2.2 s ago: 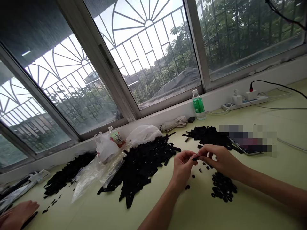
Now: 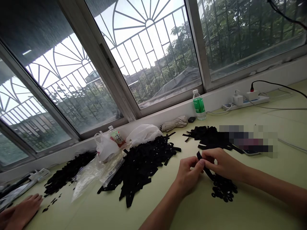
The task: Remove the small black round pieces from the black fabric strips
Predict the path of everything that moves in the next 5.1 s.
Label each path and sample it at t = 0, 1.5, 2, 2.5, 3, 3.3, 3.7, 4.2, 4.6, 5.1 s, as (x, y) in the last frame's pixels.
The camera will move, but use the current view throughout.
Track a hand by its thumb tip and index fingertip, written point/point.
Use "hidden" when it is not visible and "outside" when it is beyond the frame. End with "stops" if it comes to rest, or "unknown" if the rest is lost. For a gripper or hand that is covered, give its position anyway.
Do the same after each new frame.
black fabric strip: (205, 166) (204, 178) (205, 175) (202, 173) (202, 166) (202, 161) (203, 159) (204, 160) (202, 161) (199, 162)
small black round piece: hidden hidden hidden hidden hidden hidden hidden (188, 168) (197, 157) (194, 157)
left hand: (204, 160)/(203, 172) (205, 164)/(203, 177) (200, 158)/(200, 172) (195, 153)/(197, 169) (188, 151)/(190, 165) (189, 166)/(194, 166) (192, 170)/(197, 170) (193, 170)/(195, 172) (197, 156)/(197, 158) (196, 155)/(196, 159)
right hand: (202, 161)/(211, 166) (204, 165)/(212, 173) (202, 168)/(206, 174) (202, 171)/(203, 172) (200, 162)/(201, 166) (201, 159)/(198, 158) (200, 157)/(194, 150) (200, 158)/(194, 146) (199, 160)/(191, 144) (198, 166)/(189, 145)

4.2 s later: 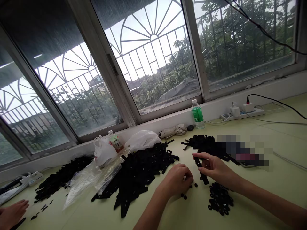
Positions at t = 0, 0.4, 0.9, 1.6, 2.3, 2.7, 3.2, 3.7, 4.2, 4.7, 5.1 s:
black fabric strip: (201, 170) (199, 171) (196, 172) (198, 169) (200, 175) (200, 179) (199, 178) (198, 179) (197, 171) (196, 166) (198, 165)
small black round piece: (185, 178) (194, 167) (192, 166) hidden hidden hidden hidden hidden hidden hidden hidden
left hand: (191, 180)/(192, 182) (194, 166)/(195, 168) (193, 164)/(194, 168) (190, 165)/(193, 166) (193, 170)/(199, 172) (193, 172)/(198, 174) (190, 170)/(196, 167) (189, 168)/(195, 167) (188, 168)/(193, 169) (190, 168)/(195, 165) (190, 168)/(195, 167)
right hand: (198, 168)/(192, 155) (196, 170)/(189, 153) (195, 176)/(187, 154) (196, 166)/(190, 154) (197, 174)/(188, 161) (197, 179)/(187, 165) (197, 179)/(187, 168) (196, 178)/(185, 165) (197, 168)/(190, 166) (195, 166)/(192, 168) (194, 166)/(192, 164)

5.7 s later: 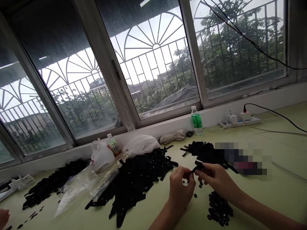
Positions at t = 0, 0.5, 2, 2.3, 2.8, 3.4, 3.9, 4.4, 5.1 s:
black fabric strip: (198, 168) (198, 170) (198, 171) (198, 171) (199, 172) (197, 170) (196, 172) (198, 167) (200, 179)
right hand: (193, 172)/(197, 179) (193, 174)/(198, 181) (193, 173)/(198, 183) (194, 173)/(200, 184) (193, 173)/(194, 182) (201, 185)/(200, 189) (201, 185)/(198, 189) (201, 186)/(200, 190) (195, 168)/(198, 175)

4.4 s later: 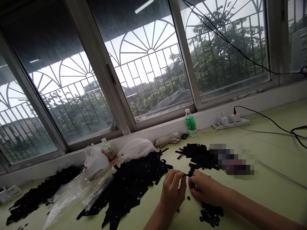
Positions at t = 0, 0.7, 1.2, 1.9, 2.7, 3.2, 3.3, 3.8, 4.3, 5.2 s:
black fabric strip: (191, 170) (192, 182) (192, 182) (190, 183) (192, 185) (194, 188) (193, 188) (192, 185) (190, 183) (195, 181)
left hand: (182, 178)/(187, 178) (185, 180)/(188, 178) (184, 179)/(187, 179) (184, 180)/(186, 182) (186, 179)/(188, 182) (188, 180)/(188, 186) (188, 180)/(188, 185) (188, 177)/(188, 181) (184, 177)/(185, 179) (183, 181)/(186, 181)
right hand: (195, 189)/(193, 193) (187, 171)/(191, 178) (187, 173)/(191, 181) (186, 183)/(188, 181) (187, 181)/(193, 185) (188, 180)/(194, 187) (188, 180)/(194, 187) (187, 177)/(191, 184) (187, 179)/(184, 178) (189, 180)/(186, 183)

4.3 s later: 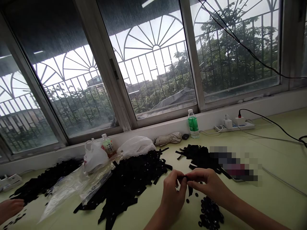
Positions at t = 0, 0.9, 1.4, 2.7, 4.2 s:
left hand: (184, 179)/(185, 181) (183, 183)/(186, 184) (184, 185)/(188, 185) (185, 192)/(192, 192) (171, 189)/(177, 188)
right hand: (187, 182)/(184, 181) (190, 182)/(186, 186) (193, 185)/(188, 186) (197, 192)/(188, 191) (205, 165)/(204, 169)

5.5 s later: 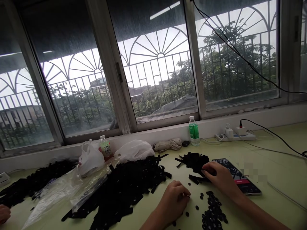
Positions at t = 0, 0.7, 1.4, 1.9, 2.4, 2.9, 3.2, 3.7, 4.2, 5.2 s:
black fabric strip: hidden hidden hidden hidden hidden hidden hidden (202, 170) (191, 180) (175, 179)
left hand: (186, 199)/(192, 197) (185, 193)/(188, 199) (183, 190)/(189, 194) (184, 190)/(190, 194) (183, 191)/(189, 193) (182, 191)/(189, 194) (182, 191)/(188, 193) (182, 191)/(188, 194) (188, 188)/(188, 186) (177, 178)/(176, 180)
right hand: (202, 170)/(203, 172) (196, 174)/(195, 175) (198, 177)/(193, 174) (207, 169)/(202, 168) (206, 170)/(199, 168) (204, 170)/(198, 166) (202, 170)/(198, 164) (205, 171)/(199, 164) (192, 185)/(186, 168) (194, 194)/(189, 194)

